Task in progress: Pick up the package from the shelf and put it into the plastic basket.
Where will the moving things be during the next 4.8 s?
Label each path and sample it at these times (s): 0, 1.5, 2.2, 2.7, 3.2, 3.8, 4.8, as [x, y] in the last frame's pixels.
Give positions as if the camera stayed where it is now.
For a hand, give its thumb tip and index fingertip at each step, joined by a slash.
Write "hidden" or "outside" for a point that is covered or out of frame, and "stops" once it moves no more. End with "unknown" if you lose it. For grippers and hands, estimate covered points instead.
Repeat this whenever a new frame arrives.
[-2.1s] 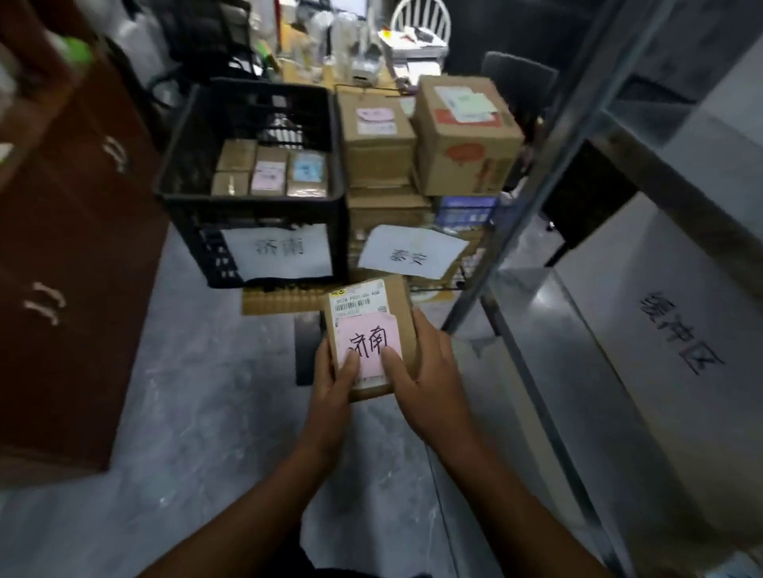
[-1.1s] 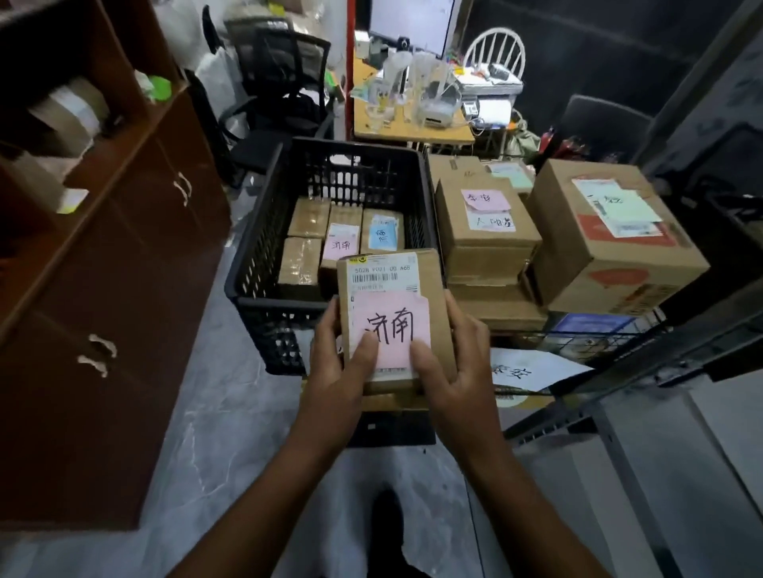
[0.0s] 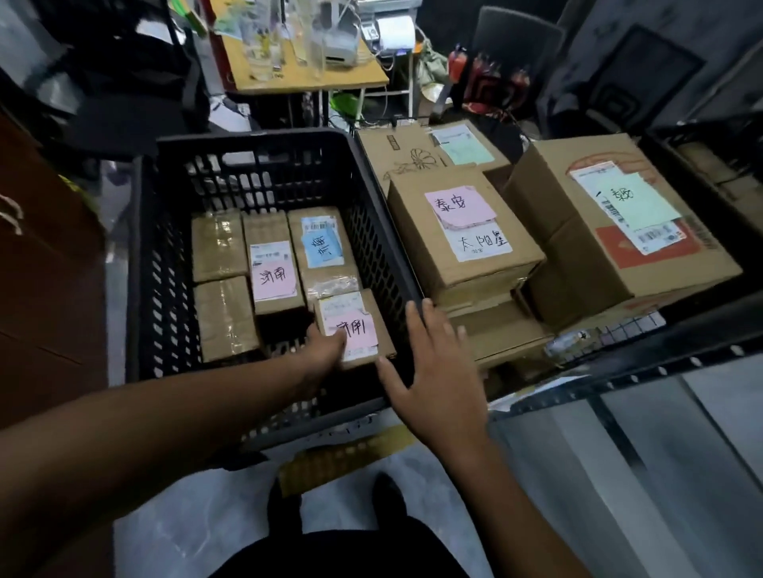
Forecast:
small cardboard box with pink note: [353, 329] [345, 352] stops
left hand: [342, 331]/[322, 327] outside outside outside outside outside outside
right hand: [382, 355]/[412, 302] outside outside outside outside outside outside

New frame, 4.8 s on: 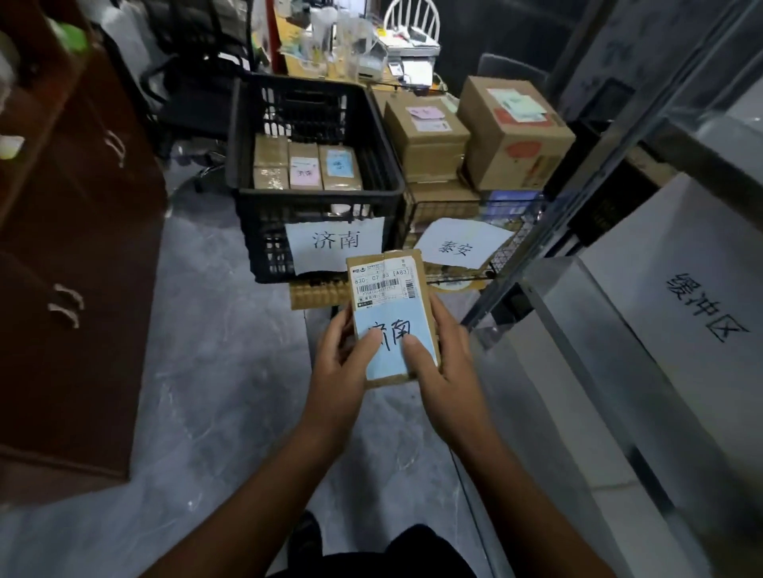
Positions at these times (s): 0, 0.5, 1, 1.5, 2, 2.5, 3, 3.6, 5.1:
narrow cardboard box with blue note: [391, 317] [290, 212] [306, 91] [307, 142] [307, 151] [293, 160] [299, 189] [297, 164] hidden
left hand: [376, 331]/[367, 306] [276, 226]/[260, 205] [297, 100]/[279, 97] [280, 138]/[272, 122] [288, 165]/[289, 142] [286, 175]/[286, 153] [283, 176]/[279, 170] [300, 159]/[301, 146] outside/[755, 520]
right hand: [411, 338]/[430, 287] [304, 229]/[328, 180] [313, 98]/[337, 76] [314, 132]/[328, 131] [312, 147]/[328, 144] [301, 163]/[310, 159] [303, 218]/[310, 185] [341, 137]/[361, 126] outside

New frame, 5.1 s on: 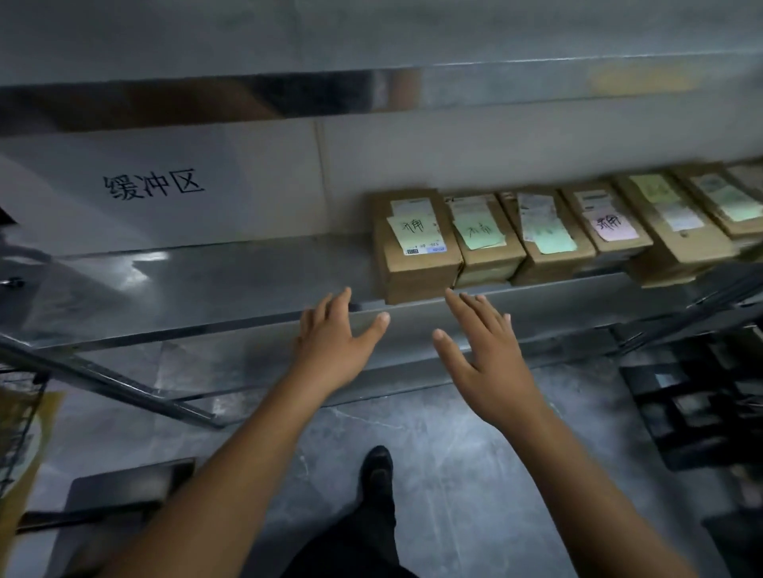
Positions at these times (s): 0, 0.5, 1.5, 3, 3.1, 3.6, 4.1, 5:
wide cardboard box with pale green note: [415, 242] [419, 227] [404, 300] hidden hidden hidden outside outside
left hand: [384, 312]/[344, 284] [414, 230]/[372, 240] [417, 327]/[379, 324] unknown
right hand: [440, 333]/[447, 289] [458, 261]/[463, 230] [441, 316]/[418, 264] unknown

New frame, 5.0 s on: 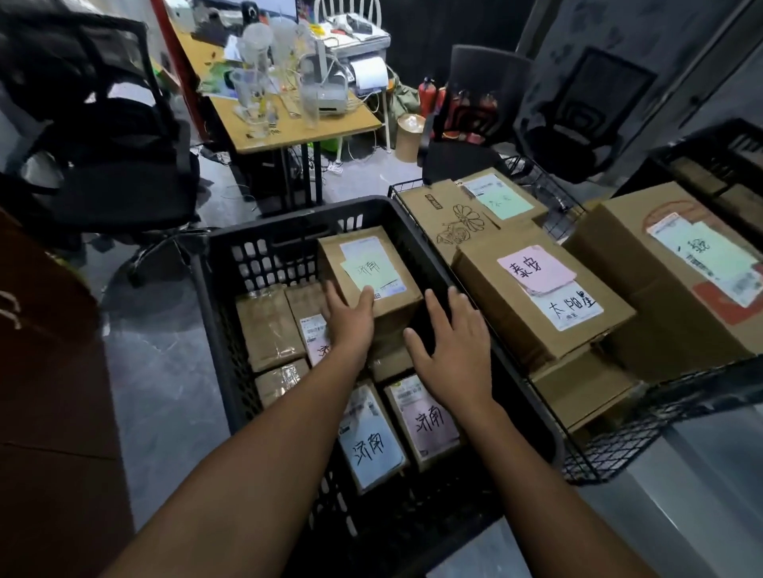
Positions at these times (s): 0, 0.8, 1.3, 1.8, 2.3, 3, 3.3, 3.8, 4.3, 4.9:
left hand: [368, 285]/[328, 279] [496, 421]/[460, 351] outside outside outside outside outside outside outside outside
right hand: [411, 329]/[433, 291] [557, 473]/[594, 417] outside unknown

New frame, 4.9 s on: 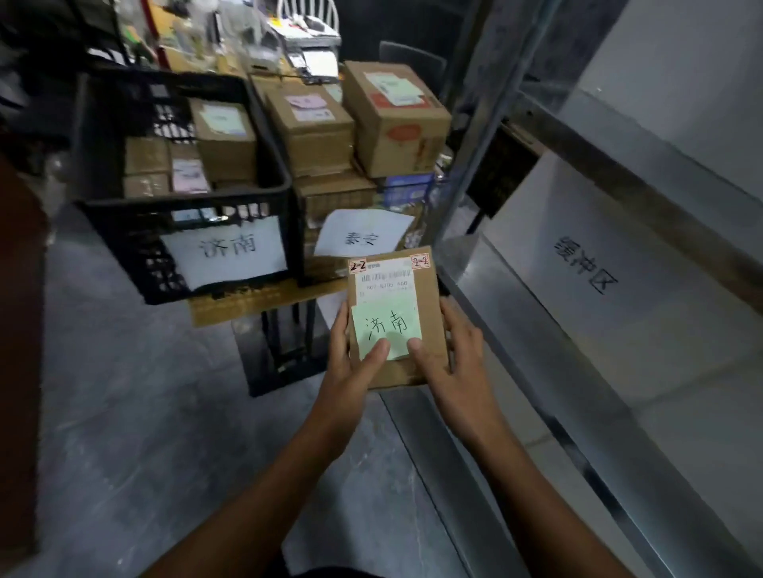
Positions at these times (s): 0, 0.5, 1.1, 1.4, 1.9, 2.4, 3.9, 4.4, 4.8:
cardboard box with green note and 2-2 stickers: [396, 317] [174, 207] [178, 82] [152, 63] [135, 72] [125, 70] [109, 34] stops
left hand: [390, 339]/[352, 296] [200, 251]/[144, 215] [181, 124]/[131, 100] [157, 99]/[107, 78] [158, 115]/[135, 111] [160, 124]/[133, 115] [409, 299]/[419, 257] [551, 415]/[563, 378] [676, 484]/[673, 446]
right hand: [413, 337]/[441, 293] [233, 243]/[257, 199] [206, 118]/[218, 98] [184, 100]/[191, 84] [185, 121]/[199, 116] [182, 130]/[196, 117] [429, 331]/[472, 323] [568, 507]/[618, 518] outside

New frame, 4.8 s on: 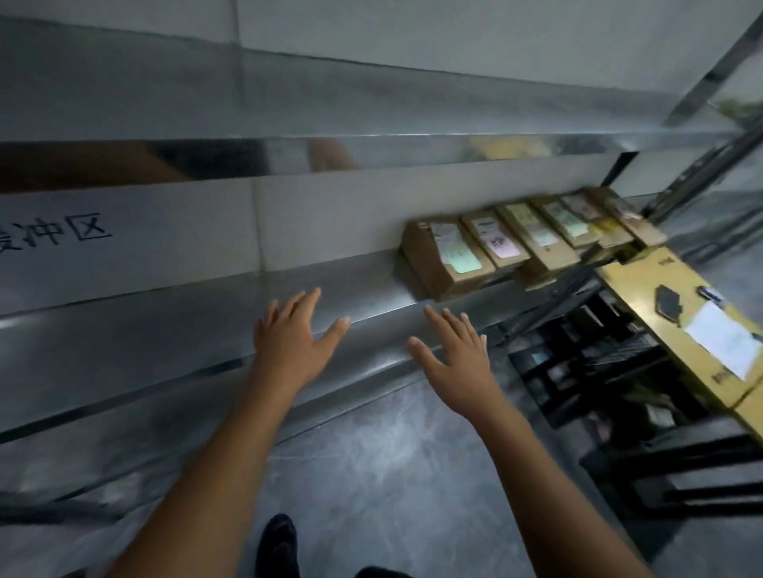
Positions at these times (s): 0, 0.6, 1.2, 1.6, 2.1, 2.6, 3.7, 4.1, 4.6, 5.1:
cardboard box with green note and 1-1 sticker: [448, 255] [448, 255] [449, 251] [445, 249] [407, 297] [291, 536] hidden hidden hidden hidden
left hand: [345, 315]/[313, 286] [437, 271]/[408, 258] [456, 257]/[441, 247] [448, 257]/[432, 252] [430, 311]/[393, 310] [345, 566]/outside unknown
right hand: [413, 338]/[426, 303] [489, 290]/[496, 267] [491, 253]/[490, 234] [484, 252]/[474, 242] [450, 306]/[437, 278] [380, 535]/[333, 447] unknown

